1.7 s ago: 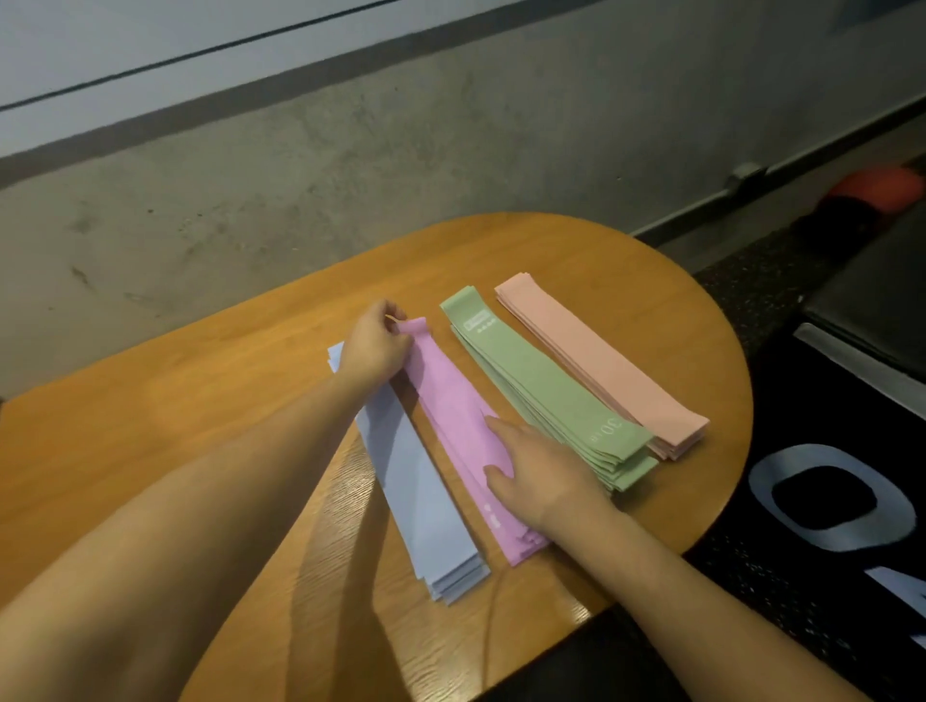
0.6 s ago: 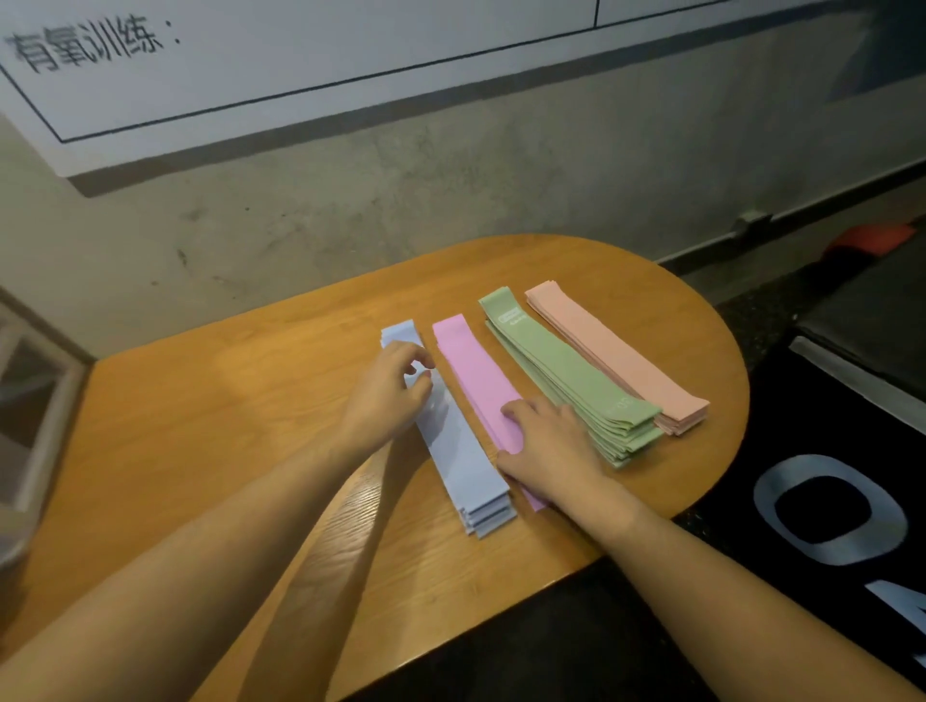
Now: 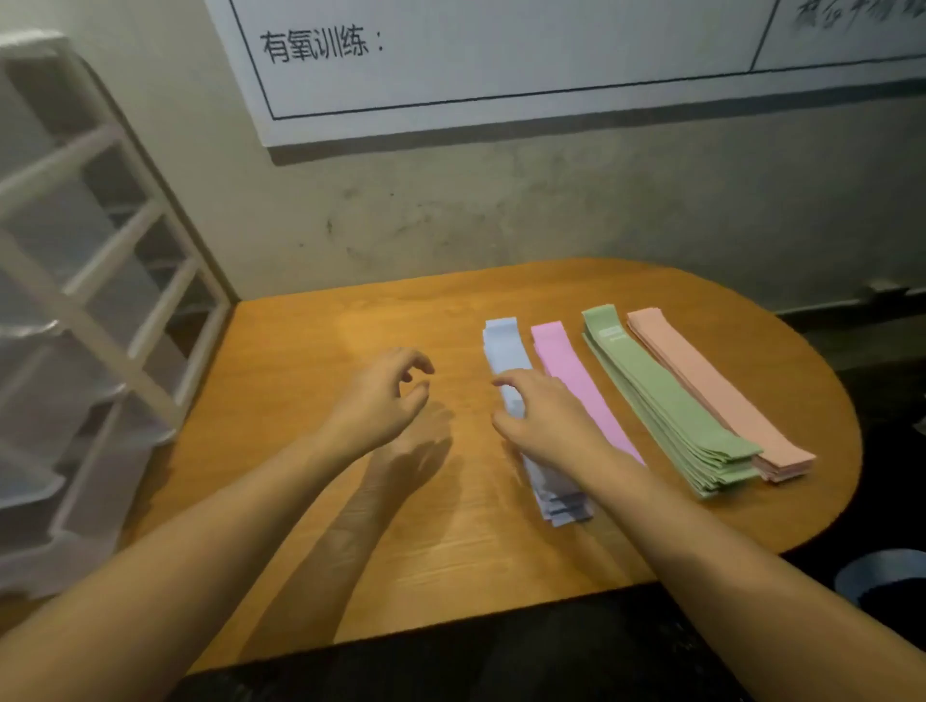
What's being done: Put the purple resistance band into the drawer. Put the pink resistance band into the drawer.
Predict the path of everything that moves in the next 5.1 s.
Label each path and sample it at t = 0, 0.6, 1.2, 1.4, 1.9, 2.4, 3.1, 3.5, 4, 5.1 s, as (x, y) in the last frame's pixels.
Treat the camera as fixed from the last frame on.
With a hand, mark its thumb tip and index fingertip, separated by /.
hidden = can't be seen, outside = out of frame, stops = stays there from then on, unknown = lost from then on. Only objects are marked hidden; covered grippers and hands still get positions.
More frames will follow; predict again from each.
pink resistance band: hidden outside outside outside outside outside outside outside (321, 353) (565, 277)
clear plastic drawer: (51, 434) (51, 434) outside outside outside stops
left hand: (427, 381)/(433, 373) (66, 447)/(65, 432) outside outside outside outside outside (66, 343)/(24, 363) (317, 271)/(340, 270) (483, 213)/(508, 215)
right hand: (498, 412)/(493, 379) (181, 449)/(171, 428) outside outside outside outside outside (81, 272)/(74, 268) (349, 267)/(313, 258) (556, 310)/(544, 323)

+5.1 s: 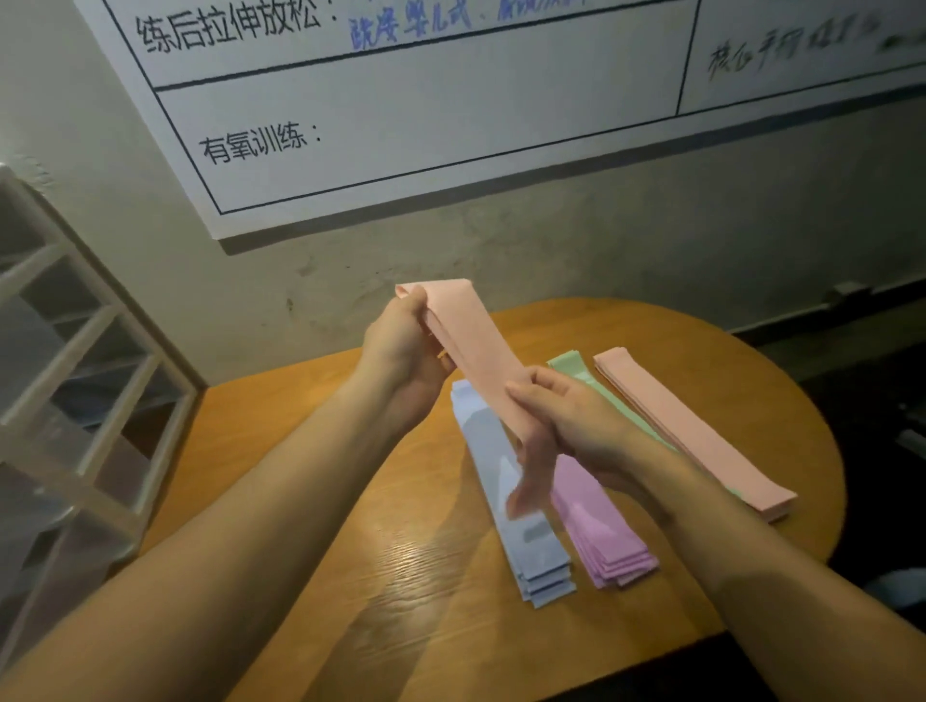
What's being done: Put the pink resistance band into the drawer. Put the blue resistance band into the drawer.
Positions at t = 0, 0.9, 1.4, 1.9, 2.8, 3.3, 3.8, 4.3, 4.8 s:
pink resistance band: (492, 369) (694, 387) (686, 417) (688, 423) (604, 386) stops
left hand: (421, 295)/(448, 291) (622, 325)/(622, 315) (623, 347)/(627, 346) (633, 347)/(639, 344) (492, 368)/(498, 362) (79, 506)/(90, 485) outside outside outside
right hand: (504, 384)/(496, 397) (746, 428)/(722, 408) (729, 453)/(723, 434) (736, 461)/(726, 438) (546, 396)/(532, 389) (160, 514)/(155, 507) outside outside outside

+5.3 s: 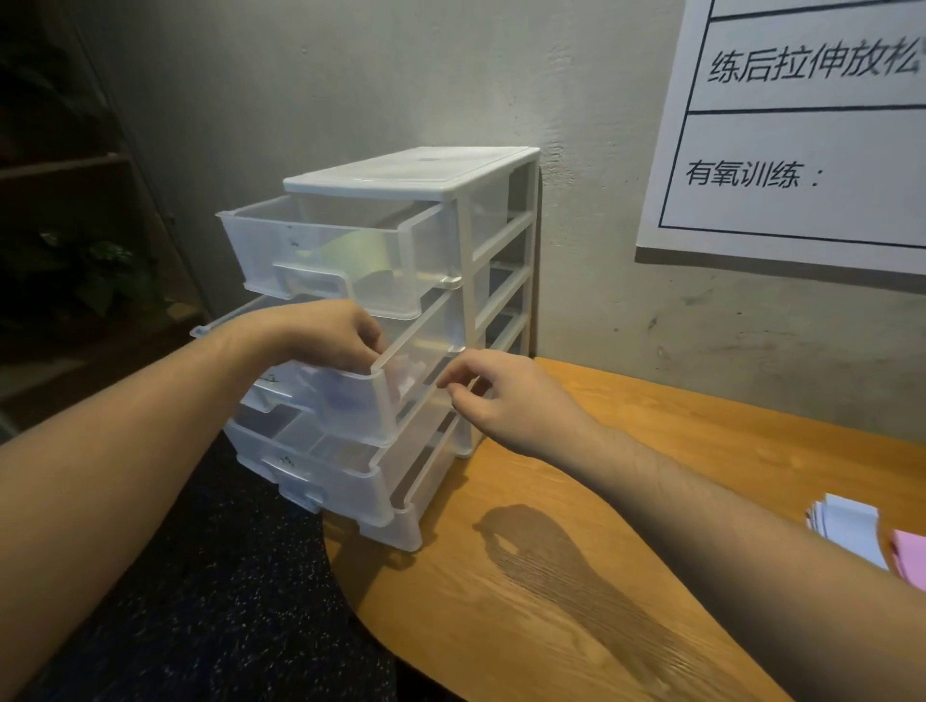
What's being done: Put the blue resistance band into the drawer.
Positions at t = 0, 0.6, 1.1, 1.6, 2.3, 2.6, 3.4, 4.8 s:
blue resistance band: (362, 384) (356, 304) (557, 307) outside outside outside (911, 627) (907, 663)
left hand: (391, 369)/(384, 372) (347, 237)/(348, 238) (607, 229)/(620, 193) outside outside outside (874, 499)/(850, 484) outside
right hand: (449, 384)/(435, 382) (441, 382)/(430, 356) (608, 288)/(658, 217) outside outside outside outside outside

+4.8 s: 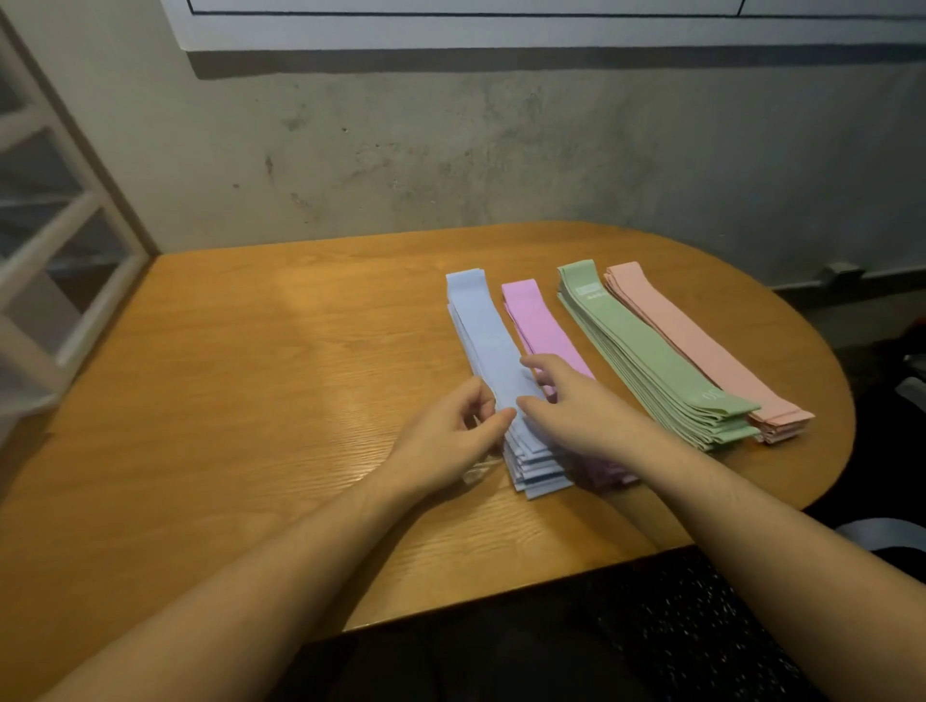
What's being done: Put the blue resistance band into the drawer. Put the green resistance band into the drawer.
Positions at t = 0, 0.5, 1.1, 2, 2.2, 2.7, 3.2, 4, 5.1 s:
green resistance band: outside outside outside outside outside outside hidden outside (254, 223)
left hand: (512, 409)/(487, 421) (475, 389)/(468, 399) (66, 336)/(76, 325) unknown
right hand: (520, 395)/(521, 350) (492, 378)/(494, 328) (180, 340)/(173, 312) outside outside outside outside outside (375, 88)/(348, 59)

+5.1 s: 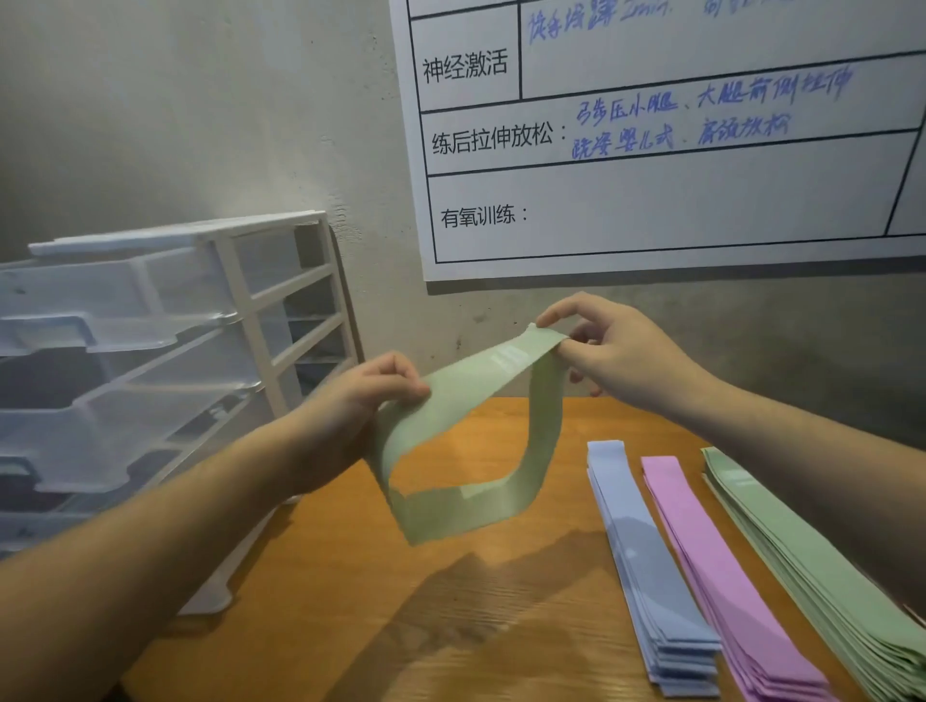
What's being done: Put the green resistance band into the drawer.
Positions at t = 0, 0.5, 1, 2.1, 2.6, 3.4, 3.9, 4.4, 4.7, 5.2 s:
stack of purple resistance bands: (712, 564) (712, 564) (712, 564) (712, 564) (712, 564) (712, 564) (712, 564) (712, 564) (724, 584) (733, 577)
green resistance band: (477, 420) (514, 443) (562, 450) (734, 462) (823, 509) (843, 517) (836, 505) stops
left hand: (432, 399)/(424, 393) (533, 397)/(511, 368) (567, 377)/(580, 358) (663, 414)/(665, 401) (729, 443)/(725, 430) (729, 466)/(717, 440) (690, 460)/(695, 443) (675, 463)/(677, 440) (669, 476)/(667, 449) (679, 470)/(690, 462)
right hand: (552, 340)/(538, 326) (528, 348)/(503, 339) (578, 346)/(551, 376) (731, 479)/(732, 490) (828, 540)/(831, 537) (799, 589)/(805, 524) (778, 530)/(781, 492) (709, 538)/(697, 518) (712, 546)/(701, 523) (719, 547)/(732, 528)

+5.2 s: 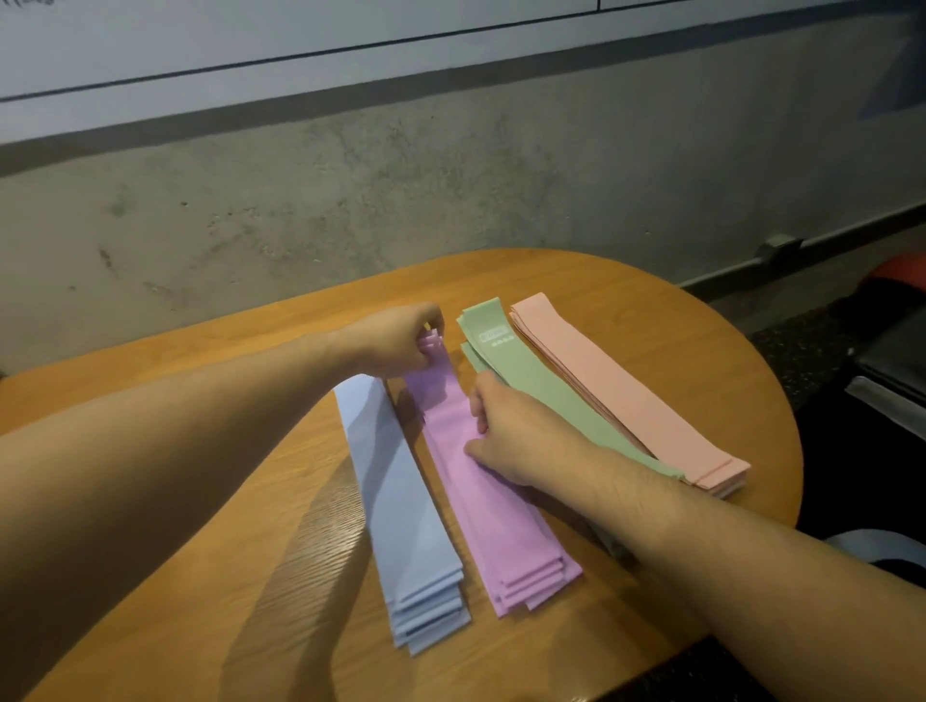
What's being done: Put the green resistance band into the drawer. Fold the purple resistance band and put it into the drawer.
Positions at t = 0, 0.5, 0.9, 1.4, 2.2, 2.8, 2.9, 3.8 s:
stack of purple resistance bands: (477, 470) (462, 468) (431, 383) (247, 426) (34, 581) (2, 590) outside outside
left hand: (424, 355)/(437, 340) (407, 321)/(439, 310) (327, 241)/(369, 211) (113, 368)/(117, 326) outside outside outside outside
right hand: (469, 433)/(476, 410) (430, 398)/(436, 356) (438, 422)/(448, 409) (407, 419)/(417, 411) (230, 481)/(224, 446) (219, 478)/(218, 464) (206, 458)/(201, 451) outside

